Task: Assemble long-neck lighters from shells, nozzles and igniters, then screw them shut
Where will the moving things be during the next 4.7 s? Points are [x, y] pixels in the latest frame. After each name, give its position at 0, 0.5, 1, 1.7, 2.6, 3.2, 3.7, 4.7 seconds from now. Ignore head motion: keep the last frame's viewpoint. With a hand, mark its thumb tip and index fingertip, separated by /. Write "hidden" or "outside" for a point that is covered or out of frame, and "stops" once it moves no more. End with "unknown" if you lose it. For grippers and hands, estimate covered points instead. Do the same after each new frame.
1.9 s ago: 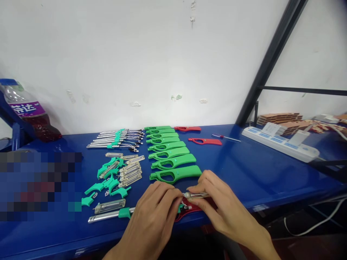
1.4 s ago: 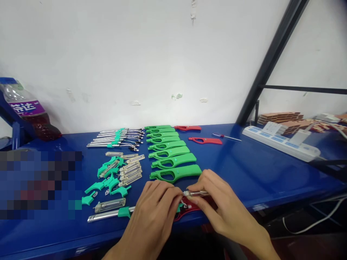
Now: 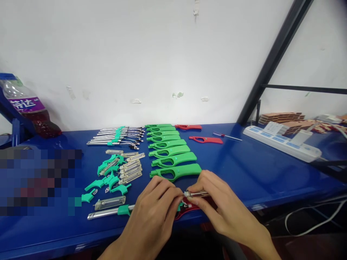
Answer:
red lighter body with metal nozzle: [182, 209] [187, 207] [188, 207] [165, 206] [164, 208] [164, 207] [164, 207] [179, 205]
left hand: [180, 193]/[187, 200] [180, 196]/[188, 197] [178, 198]/[190, 194] [143, 209]/[156, 199] [145, 208]/[154, 201] [143, 208]/[155, 200] [139, 208]/[154, 201] [174, 218]/[182, 201]
right hand: [193, 195]/[191, 199] [192, 192]/[190, 195] [192, 190]/[188, 192] [192, 189]/[185, 192] [190, 194]/[187, 198] [191, 196]/[187, 204] [191, 197]/[187, 205] [192, 196]/[191, 205]

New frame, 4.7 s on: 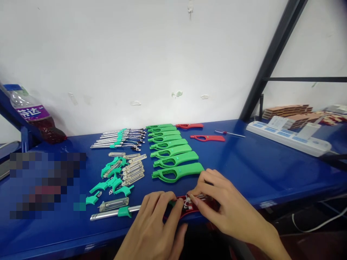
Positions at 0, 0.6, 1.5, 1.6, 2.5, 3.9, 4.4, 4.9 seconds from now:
red lighter body with metal nozzle: [182, 205] [182, 206] [183, 206] [183, 206] [183, 205] [175, 206] [168, 209] [160, 211]
red lighter cover shell: [209, 138] [209, 138] [209, 138] [209, 138] [209, 138] [207, 138] [215, 144] [208, 159]
left hand: [177, 218]/[184, 201] [175, 215]/[184, 206] [172, 212]/[187, 205] [173, 213]/[187, 206] [173, 212]/[186, 205] [164, 218]/[178, 199] unknown
right hand: [194, 195]/[194, 204] [194, 194]/[194, 204] [194, 196]/[193, 205] [194, 195]/[193, 204] [195, 195]/[191, 203] [208, 149]/[202, 142] [227, 150]/[223, 146] unknown

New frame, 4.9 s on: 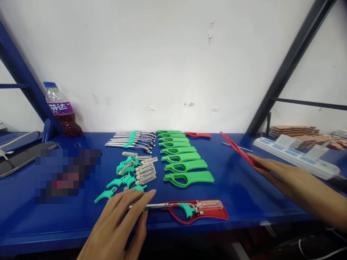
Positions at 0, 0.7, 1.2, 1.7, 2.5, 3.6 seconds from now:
red lighter cover shell: [217, 168] [196, 212] [194, 209] stops
left hand: [140, 211]/[153, 191] [152, 214]/[167, 195] [155, 216]/[171, 200] [152, 211]/[169, 198] [151, 212]/[170, 199] [152, 213]/[171, 204]

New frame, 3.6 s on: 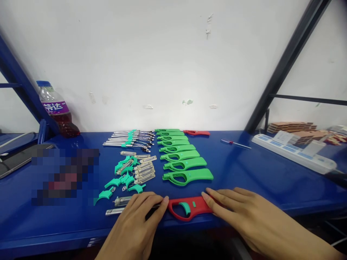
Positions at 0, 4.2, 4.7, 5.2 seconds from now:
red lighter body with metal nozzle: [173, 207] [171, 223] [168, 221] [165, 209]
red lighter cover shell: [194, 206] [189, 222] [186, 219] [183, 205]
right hand: [233, 207]/[204, 201] [173, 253]/[176, 208] [179, 231]/[178, 210] [185, 205]/[182, 202]

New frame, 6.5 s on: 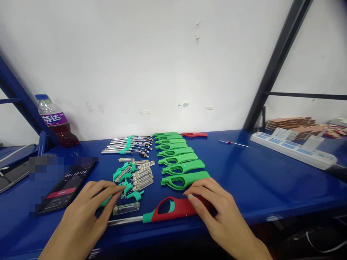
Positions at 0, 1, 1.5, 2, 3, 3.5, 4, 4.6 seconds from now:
small screwdriver with clear and red handle: [232, 143] [232, 143] [232, 143] [232, 143] [230, 142] hidden hidden [200, 140]
tiny screw: hidden hidden hidden hidden hidden [161, 161] [170, 170] [171, 172]
right hand: [190, 197]/[183, 199] [192, 197]/[185, 204] [191, 197]/[186, 204] [192, 197]/[186, 205] [225, 136]/[224, 131] unknown

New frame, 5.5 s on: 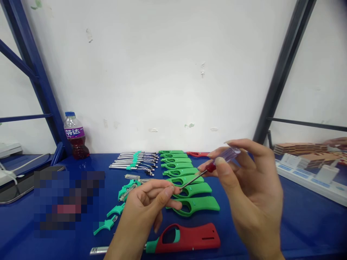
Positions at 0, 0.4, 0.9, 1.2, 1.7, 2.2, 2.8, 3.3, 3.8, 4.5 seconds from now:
small screwdriver with clear and red handle: [209, 168] [209, 167] [207, 168] [207, 168] [207, 168] [203, 171] [202, 172] stops
right hand: [219, 159]/[227, 146] [218, 160]/[228, 145] [214, 162]/[225, 146] [213, 161]/[223, 145] [214, 162]/[226, 146] [211, 168]/[219, 150] [208, 167]/[214, 151] [210, 168]/[218, 150] [209, 169]/[214, 152] [208, 169]/[213, 151]

